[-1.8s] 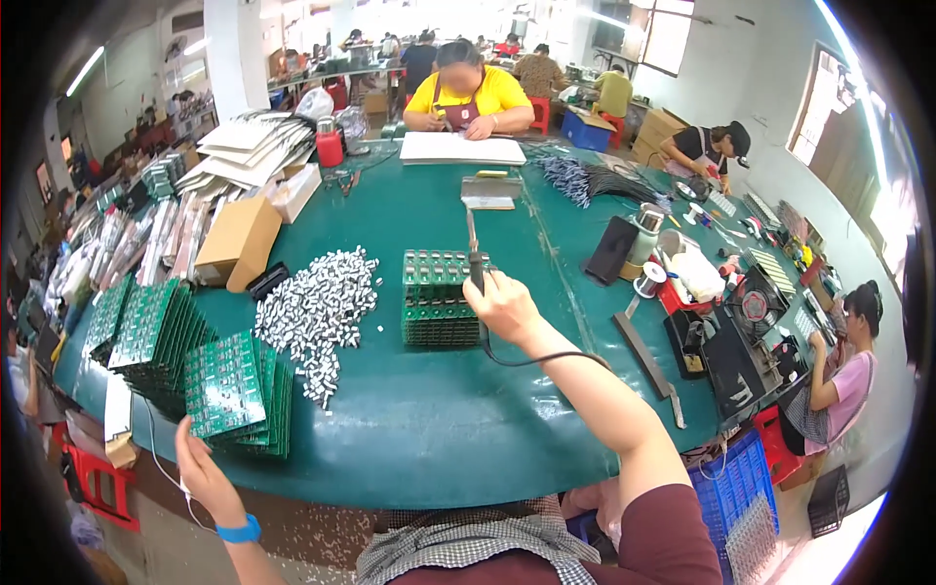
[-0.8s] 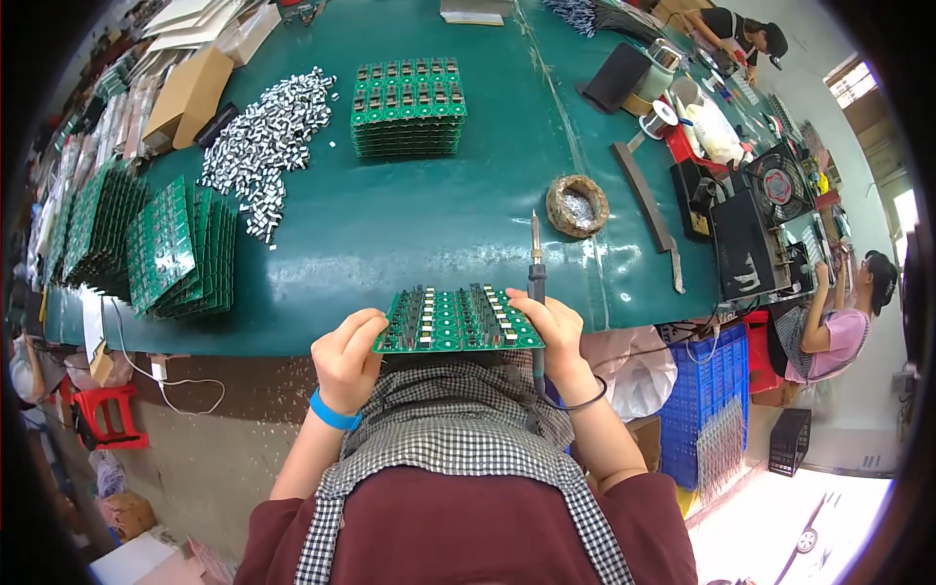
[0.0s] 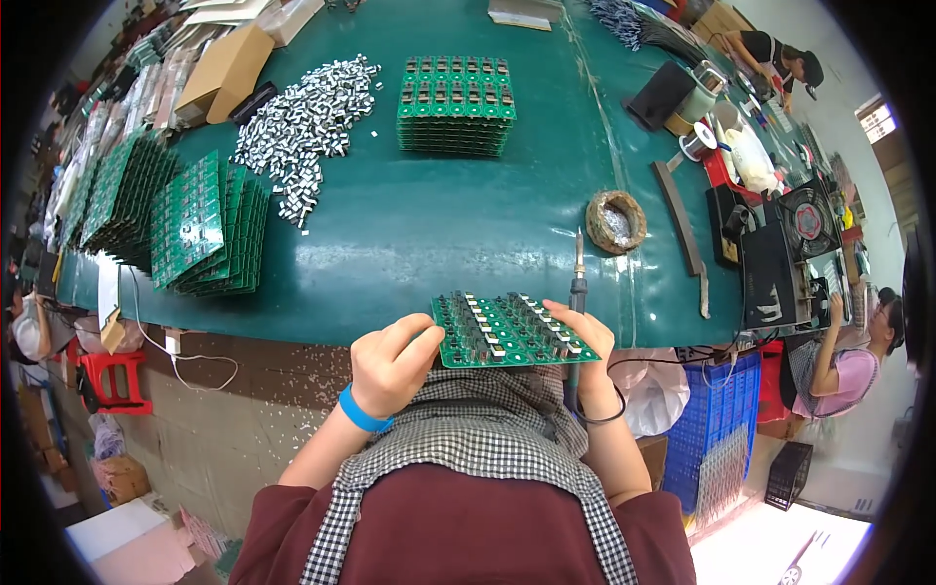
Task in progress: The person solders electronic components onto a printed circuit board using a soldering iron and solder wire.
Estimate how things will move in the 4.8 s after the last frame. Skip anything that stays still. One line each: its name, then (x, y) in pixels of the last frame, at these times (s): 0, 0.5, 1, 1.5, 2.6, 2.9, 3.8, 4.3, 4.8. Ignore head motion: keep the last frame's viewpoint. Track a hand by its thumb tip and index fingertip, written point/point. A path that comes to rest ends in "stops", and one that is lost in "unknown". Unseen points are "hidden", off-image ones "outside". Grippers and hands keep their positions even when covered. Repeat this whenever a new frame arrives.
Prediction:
green circuit board panel: (507, 331) (506, 327) (505, 329) (500, 350) (499, 352) (505, 334) stops
left hand: (429, 341)/(436, 329) (423, 336)/(431, 322) (420, 336)/(428, 323) (441, 373)/(469, 354) (430, 357)/(447, 337) (426, 345)/(446, 324) (445, 350)/(461, 323) (447, 344)/(448, 318) (448, 340)/(445, 321)

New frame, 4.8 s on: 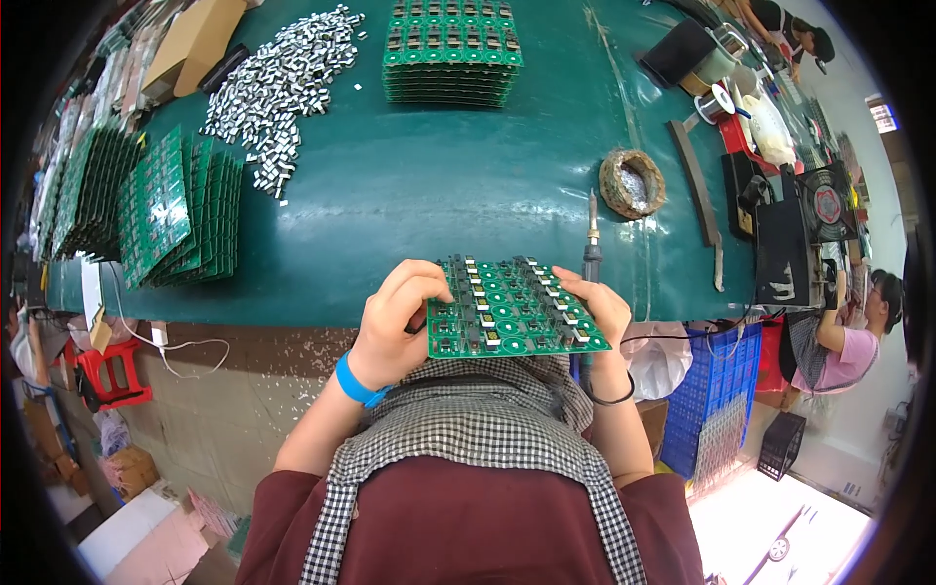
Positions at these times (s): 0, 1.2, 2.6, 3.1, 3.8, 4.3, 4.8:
soldering iron: (591, 262) (583, 261) (600, 269) (600, 272) (605, 276) (597, 271) (595, 270)
green circuit board panel: (512, 307) (492, 308) stops
left hand: (445, 316)/(441, 297) (430, 312)/(425, 297) (426, 303)/(425, 290) stops
right hand: (561, 301)/(566, 282) (551, 300)/(554, 279) (549, 319)/(572, 289) (555, 314)/(572, 284) stops

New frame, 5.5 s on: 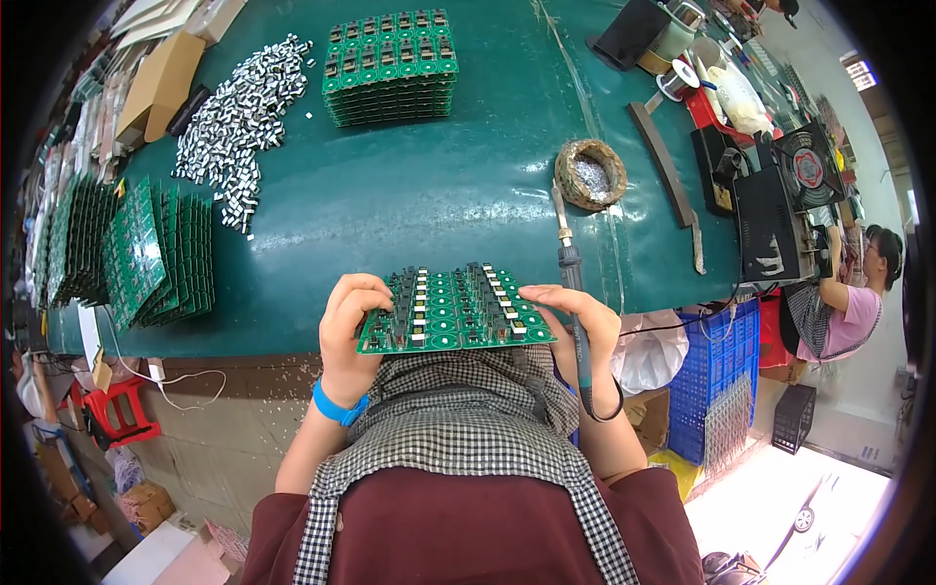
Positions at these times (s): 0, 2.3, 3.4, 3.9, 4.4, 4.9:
soldering iron: (572, 273) (581, 287) (611, 278) (561, 226) (622, 256) (562, 259)
green circuit board panel: (453, 309) (454, 312) (466, 314) (456, 265) stops
thin solder wire: hidden hidden hidden hidden (265, 202) (484, 214)
left hand: (389, 313)/(385, 304) (392, 317)/(387, 307) (387, 335)/(387, 327) (393, 255)/(385, 247) (266, 218)/(271, 209) (468, 226)/(463, 216)
right hand: (531, 311)/(538, 293) (536, 331)/(552, 316) (556, 318)/(580, 303) (522, 230)/(538, 214) (600, 302)/(611, 251) (564, 261)/(565, 251)

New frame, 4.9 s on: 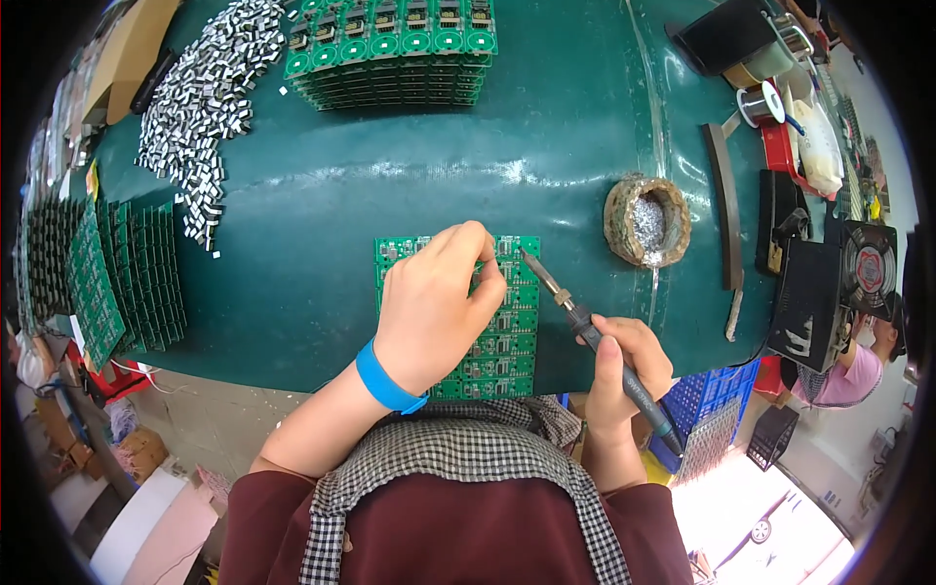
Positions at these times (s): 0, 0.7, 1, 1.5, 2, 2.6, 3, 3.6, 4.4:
soldering iron: (589, 331) (578, 327) (570, 332) (574, 352) (574, 345) (569, 351) (561, 359) (563, 370) (560, 392)
thin solder wire: (503, 256) (498, 256) (500, 255) (499, 264) (499, 264) (497, 275) (494, 272) (498, 301) (499, 318)
left hand: (481, 266)/(476, 257) (480, 261)/(477, 254) (483, 263)/(482, 257) (484, 286)/(482, 276) (482, 292)/(483, 282) (482, 291)/(485, 282) (483, 292)/(489, 281) (486, 308)/(488, 300) (483, 327)/(485, 320)
right hand: (591, 335)/(595, 320) (575, 325)/(581, 311) (568, 335)/(576, 320) (580, 352)/(586, 340) (578, 351)/(583, 336) (571, 355)/(580, 343) (564, 367)/(571, 355) (570, 376)/(574, 366) (571, 397)/(571, 386)

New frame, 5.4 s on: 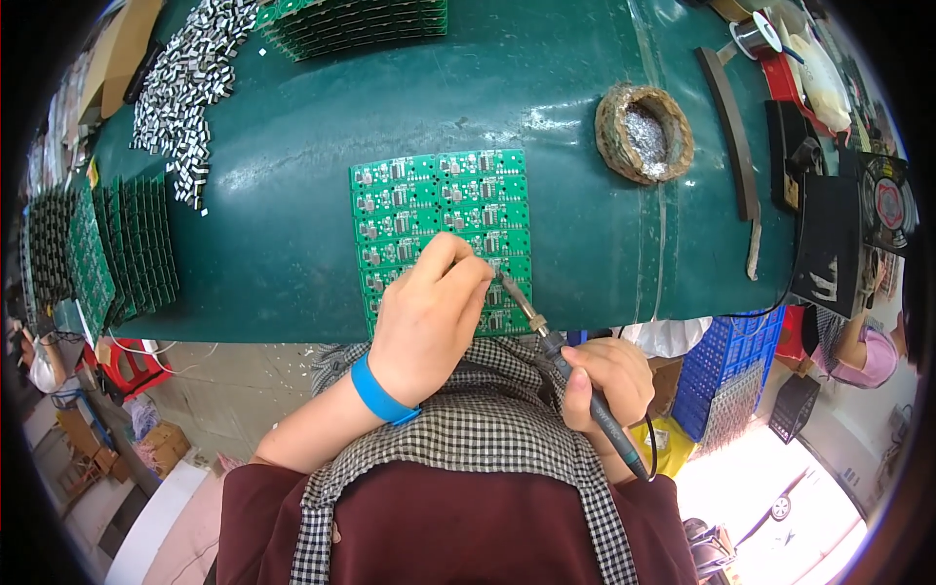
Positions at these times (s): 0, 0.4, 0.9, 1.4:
soldering iron: (562, 358) (569, 377) (559, 384) (559, 397)
thin solder wire: (494, 273) (493, 290) (498, 303) (496, 312)
left hand: (479, 284)/(481, 274) (477, 303)/(474, 298) (482, 308)/(487, 299) (479, 323)/(480, 316)
right hand: (571, 362)/(572, 349) (577, 379)/(578, 365) (568, 387)/(570, 375) (569, 400)/(571, 386)

